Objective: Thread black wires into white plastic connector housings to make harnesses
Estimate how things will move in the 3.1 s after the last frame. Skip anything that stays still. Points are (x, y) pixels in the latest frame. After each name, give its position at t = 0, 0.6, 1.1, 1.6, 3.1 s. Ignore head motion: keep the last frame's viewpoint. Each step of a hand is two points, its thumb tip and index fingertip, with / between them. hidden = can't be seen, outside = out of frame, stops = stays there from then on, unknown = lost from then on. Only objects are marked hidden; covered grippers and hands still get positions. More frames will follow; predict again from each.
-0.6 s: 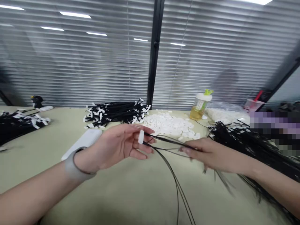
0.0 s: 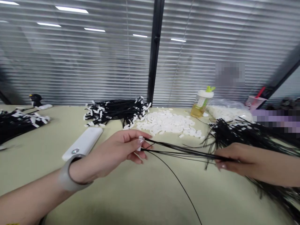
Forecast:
black wire bundle with white connectors: (176, 151) (179, 170) (179, 166) (176, 158) (172, 164)
left hand: (147, 141)/(151, 140) (155, 158)/(156, 157) (152, 156)/(151, 157) (151, 154)/(150, 155) (155, 164)/(155, 161)
right hand: (224, 162)/(221, 164) (173, 158)/(171, 158) (178, 198)/(178, 208) unknown

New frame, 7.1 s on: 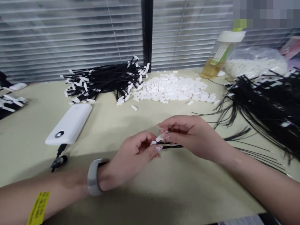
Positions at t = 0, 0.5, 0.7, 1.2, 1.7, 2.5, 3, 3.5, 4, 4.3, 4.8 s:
black wire bundle with white connectors: (174, 146) (167, 150) (163, 149) (168, 147) (179, 145) (168, 154) (184, 153) (179, 146) (177, 147) stops
white plastic connector housing: (159, 139) (158, 144) (160, 140) (165, 131) (159, 141) (155, 137) (154, 134) (148, 128) (149, 128) stops
left hand: (160, 146)/(158, 147) (161, 147)/(157, 152) (159, 145)/(155, 149) (163, 151)/(159, 151) (163, 148)/(155, 152) (161, 143)/(155, 151) (156, 139)/(152, 150) (152, 133)/(150, 143) (151, 133)/(150, 143) (152, 133)/(150, 143) (154, 134)/(152, 144)
right hand: (164, 136)/(159, 132) (163, 145)/(159, 147) (171, 145)/(160, 150) (165, 137)/(163, 135) (161, 143)/(159, 143) (173, 146)/(173, 154) (244, 70)/(236, 62) (176, 122)/(168, 120) (175, 128)/(172, 135) (174, 128)/(169, 134) (174, 130)/(179, 140)

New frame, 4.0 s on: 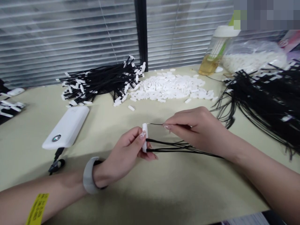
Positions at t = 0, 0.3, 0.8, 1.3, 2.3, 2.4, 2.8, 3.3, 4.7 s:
black wire bundle with white connectors: (173, 147) (173, 148) (173, 148) (172, 152) (164, 152) (164, 153) (174, 150) (179, 150) (170, 155)
white plastic connector housing: (145, 128) (145, 128) (147, 130) (149, 134) (150, 133) (150, 134) (150, 132) (150, 132) (152, 138)
left hand: (148, 133)/(147, 144) (148, 133)/(147, 144) (151, 134)/(149, 144) (152, 138)/(151, 146) (153, 139)/(152, 147) (154, 139)/(152, 148) (153, 138)/(150, 146) (153, 138)/(150, 147) (156, 144)/(152, 155)
right hand: (171, 127)/(169, 134) (170, 127)/(166, 133) (170, 129)/(175, 140) (165, 131)/(173, 142) (164, 143)/(168, 152) (164, 143)/(170, 153) (183, 124)/(185, 128) unknown

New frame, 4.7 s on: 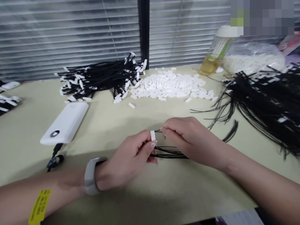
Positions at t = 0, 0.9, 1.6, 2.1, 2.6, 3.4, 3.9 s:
black wire bundle with white connectors: (171, 153) (168, 146) (165, 149) (174, 145) (178, 145) (173, 149) (172, 152)
white plastic connector housing: (153, 136) (147, 128) (150, 130) (148, 127) (149, 129) (151, 131) (151, 132)
left hand: (157, 142)/(153, 153) (152, 132)/(151, 141) (153, 136)/(152, 145) (152, 132)/(151, 142) (153, 134)/(151, 143) (154, 135)/(153, 146) (155, 137)/(153, 148)
right hand: (166, 131)/(175, 139) (167, 137)/(179, 148) (162, 142)/(165, 150) (184, 117)/(183, 121) unknown

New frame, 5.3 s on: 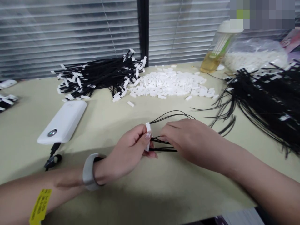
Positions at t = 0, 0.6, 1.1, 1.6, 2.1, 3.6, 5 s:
black wire bundle with white connectors: (165, 144) (162, 146) (174, 142) (177, 143) (174, 147) (172, 153) (168, 131)
white plastic connector housing: (148, 127) (148, 127) (148, 127) (149, 129) (150, 129) (154, 137) (140, 121)
left hand: (152, 131)/(150, 142) (153, 132)/(150, 142) (151, 131)/(150, 141) (152, 134)/(150, 144) (153, 134)/(151, 145) (156, 143)/(154, 154) (145, 124)/(146, 134)
right hand: (170, 137)/(168, 143) (166, 141)/(165, 149) (189, 113)/(186, 115) (244, 70)/(249, 42) (174, 122)/(172, 128) (166, 133)/(174, 140) (179, 132)/(188, 141)

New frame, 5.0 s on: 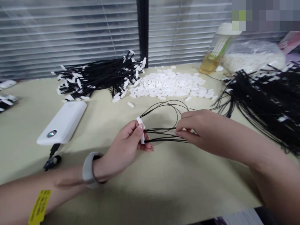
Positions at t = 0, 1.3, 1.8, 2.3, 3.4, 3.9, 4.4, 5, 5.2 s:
black wire bundle with white connectors: (168, 131) (173, 134) (176, 142) (171, 147) (158, 136) (173, 136) (176, 141) (163, 147) (167, 146)
white plastic connector housing: (140, 121) (144, 124) (147, 127) (148, 129) (143, 123) (143, 124) (147, 127) (148, 130) (148, 130)
left hand: (144, 125)/(145, 135) (148, 128)/(149, 137) (150, 132)/(150, 142) (150, 133)/(150, 144) (147, 128)/(147, 139) (147, 128)/(148, 138) (149, 133)/(150, 143) (152, 135)/(154, 142) (152, 135)/(152, 144)
right hand: (178, 133)/(187, 141) (197, 112)/(194, 115) (194, 109)/(183, 109) (176, 128)/(174, 133) (165, 139)/(170, 145) (192, 116)/(196, 123) (236, 80)/(246, 42) (162, 134)/(157, 135) (166, 130)/(160, 131)

